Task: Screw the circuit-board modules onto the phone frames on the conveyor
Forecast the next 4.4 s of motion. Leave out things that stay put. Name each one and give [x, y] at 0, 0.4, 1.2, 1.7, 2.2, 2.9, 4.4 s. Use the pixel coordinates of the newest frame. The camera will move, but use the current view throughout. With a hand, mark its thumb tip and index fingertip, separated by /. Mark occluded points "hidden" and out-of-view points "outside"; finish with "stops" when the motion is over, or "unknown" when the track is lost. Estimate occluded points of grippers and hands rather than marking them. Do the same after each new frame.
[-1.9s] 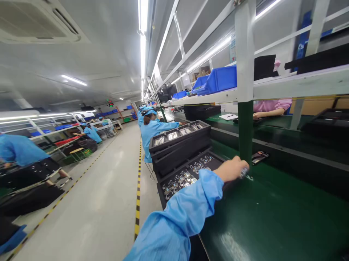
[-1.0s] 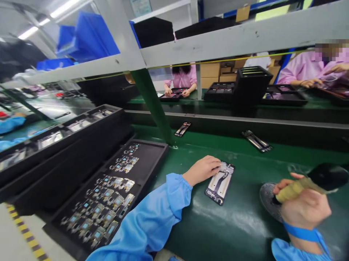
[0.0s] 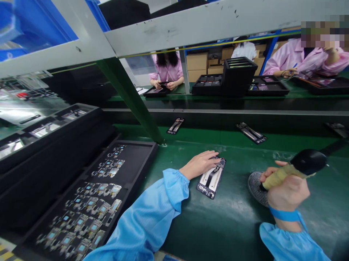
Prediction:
electric screwdriver with taped grip: [292, 170] [292, 169] [284, 176] [276, 176] [317, 174] [320, 185] [278, 177]
small circuit-board module: [219, 162] [228, 184] [235, 195] stops
left hand: [215, 165]/[220, 161] [225, 186]/[228, 182] [234, 201]/[238, 196] [234, 202]/[239, 196] [234, 199]/[238, 194] [227, 199]/[230, 195] [220, 184]/[222, 183]
right hand: [299, 175]/[279, 163] [301, 176]/[278, 164] [285, 184]/[263, 167] [278, 187]/[257, 169] [330, 186]/[290, 167] [337, 195]/[292, 168] [290, 187]/[258, 166]

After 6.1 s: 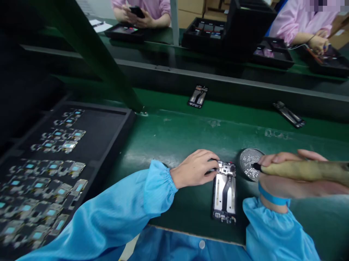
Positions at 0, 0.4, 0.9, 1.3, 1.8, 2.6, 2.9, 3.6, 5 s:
electric screwdriver with taped grip: [308, 170] [269, 155] [272, 155] [315, 151] [310, 151] [270, 165] [266, 170] [323, 161] hidden
black and silver phone frame: [225, 192] [225, 192] [225, 192] [225, 192] [225, 192] [225, 192] [225, 192] [237, 120] [270, 108]
small circuit-board module: [226, 169] [226, 169] [226, 169] [226, 169] [226, 169] [226, 169] [226, 169] [239, 111] [273, 99]
left hand: [216, 172]/[218, 169] [217, 171]/[218, 169] [217, 171]/[218, 169] [214, 169]/[218, 167] [216, 170]/[219, 167] [217, 171]/[220, 167] [217, 172]/[219, 169] [233, 134]/[238, 130] [203, 183]/[205, 174]
right hand: [341, 179]/[293, 148] [273, 167]/[245, 146] [283, 168]/[250, 145] [328, 162]/[287, 144] [323, 162]/[285, 144] [275, 175]/[244, 155] [269, 180]/[238, 159] outside/[293, 149] unknown

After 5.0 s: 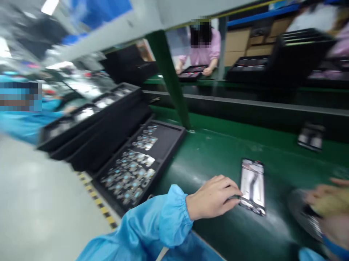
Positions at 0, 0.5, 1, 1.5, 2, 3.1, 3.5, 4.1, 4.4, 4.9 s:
electric screwdriver with taped grip: hidden hidden outside outside outside outside outside [344, 195] outside outside
small circuit-board module: hidden [151, 142] [199, 142] [222, 166] [250, 164] [258, 189] [265, 199] [266, 200] [265, 201] [263, 199]
left hand: [239, 203]/[242, 195] [154, 143]/[152, 141] [194, 143]/[200, 144] [219, 168]/[222, 161] [244, 165]/[248, 162] [257, 190]/[259, 187] [261, 204]/[263, 199] stops

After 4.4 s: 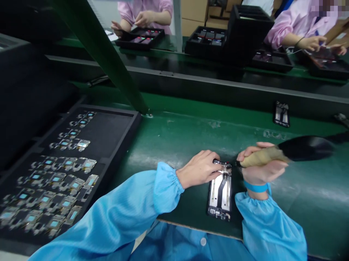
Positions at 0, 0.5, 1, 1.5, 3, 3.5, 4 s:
electric screwdriver with taped grip: [284, 152] [284, 148] [283, 156] [257, 153] [283, 166] [258, 164] [296, 161]
left hand: [221, 173]/[222, 169] [221, 172]/[223, 169] [215, 171]/[218, 167] [216, 172]/[219, 168] [215, 171]/[218, 169] [216, 171]/[217, 169] [225, 220]/[226, 208]
right hand: [290, 163]/[259, 145] [290, 157]/[263, 143] [300, 172]/[260, 146] [262, 165]/[238, 147] [301, 182]/[263, 151] [268, 176]/[238, 154] [311, 170]/[269, 148]

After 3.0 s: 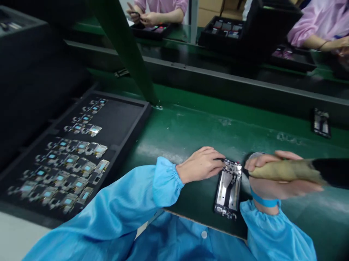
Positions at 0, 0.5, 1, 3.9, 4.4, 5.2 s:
electric screwdriver with taped grip: [303, 171] [273, 166] [316, 166] hidden hidden [291, 154]
black and silver phone frame: [228, 189] [228, 189] [227, 185] hidden hidden [303, 98]
black and silver phone frame: [122, 73] [122, 73] [122, 73] [171, 151] [207, 159] [207, 159]
small circuit-board module: [232, 167] [232, 167] [229, 167] hidden hidden [301, 90]
left hand: [222, 170]/[225, 167] [223, 170]/[224, 168] [229, 218]/[230, 207] [168, 168]/[167, 156] [151, 145]/[153, 141] [187, 143]/[193, 143]
right hand: [324, 190]/[279, 154] [284, 180]/[250, 154] [334, 178]/[285, 150] unknown

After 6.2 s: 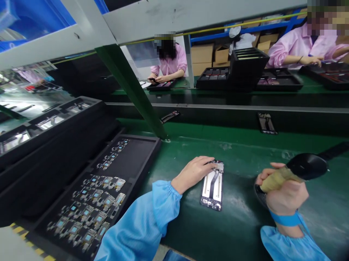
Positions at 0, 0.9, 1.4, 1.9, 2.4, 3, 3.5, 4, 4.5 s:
electric screwdriver with taped grip: [292, 173] [293, 173] [293, 176] [282, 178] [329, 179] [319, 173] [270, 170] [293, 173] [321, 168]
small circuit-board module: [217, 166] [241, 193] [242, 194] [243, 193] [241, 193] [240, 190] stops
left hand: [211, 170]/[216, 166] [238, 198]/[240, 194] [239, 199]/[241, 194] [239, 199]/[241, 193] [238, 198]/[240, 194] [229, 193]/[232, 190] [231, 195]/[233, 191] [230, 193]/[232, 190] [228, 192]/[232, 191]
right hand: [296, 180]/[274, 167] [298, 181]/[275, 167] [299, 189]/[269, 167] [287, 191]/[264, 170] [336, 192]/[292, 168] [341, 190]/[295, 168] [273, 182]/[250, 164] [297, 185]/[265, 165] [327, 179]/[292, 163]

